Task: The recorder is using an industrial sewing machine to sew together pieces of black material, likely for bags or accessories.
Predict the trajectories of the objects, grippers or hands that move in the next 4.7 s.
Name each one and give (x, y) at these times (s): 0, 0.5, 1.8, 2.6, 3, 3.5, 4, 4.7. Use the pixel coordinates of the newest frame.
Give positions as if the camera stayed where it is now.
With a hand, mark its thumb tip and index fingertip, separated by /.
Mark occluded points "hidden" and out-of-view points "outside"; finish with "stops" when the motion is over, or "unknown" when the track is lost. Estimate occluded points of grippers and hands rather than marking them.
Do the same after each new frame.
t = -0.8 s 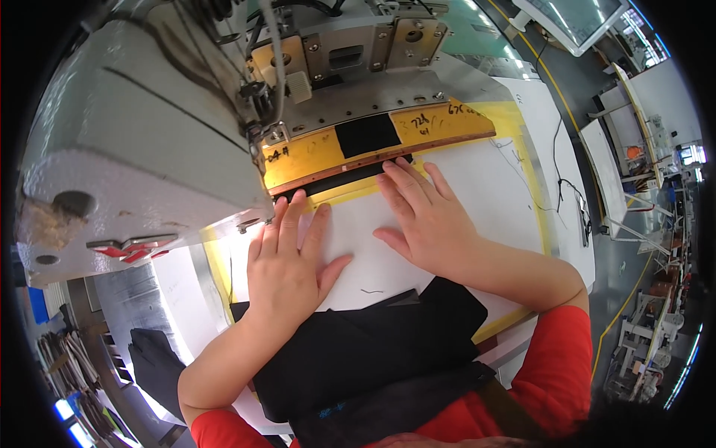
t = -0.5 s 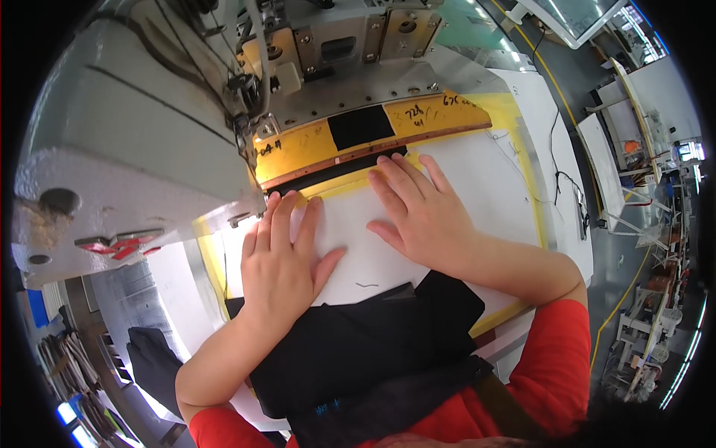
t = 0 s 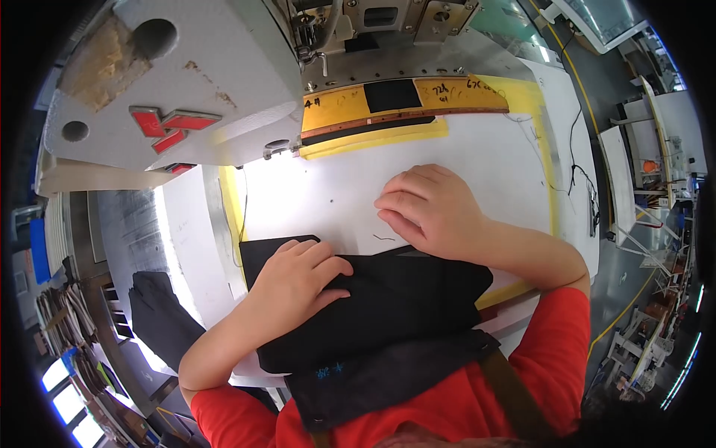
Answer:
black fabric panel: (375, 302) (360, 305) (369, 197) (373, 183) (366, 186) (358, 188) (354, 188) (359, 186)
left hand: (340, 294)/(342, 272) (327, 260)/(313, 255) (347, 205)/(335, 159) (346, 205)/(333, 157) (340, 204)/(329, 155) (351, 207)/(335, 158) stops
right hand: (388, 215)/(385, 205) (383, 276)/(379, 260) (337, 137)/(356, 135) (417, 122)/(440, 121) (393, 186)/(390, 141) (379, 191)/(368, 146) (367, 189)/(356, 147) (392, 190)/(387, 141)

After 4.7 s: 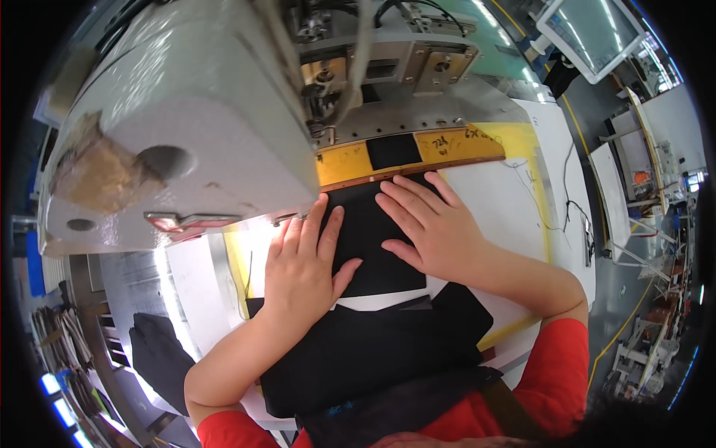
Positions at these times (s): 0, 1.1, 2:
left hand: (349, 260)/(335, 208) (352, 261)/(338, 210) (337, 263)/(322, 216)
right hand: (393, 241)/(388, 194) (391, 239)/(380, 195) (383, 245)/(369, 202)

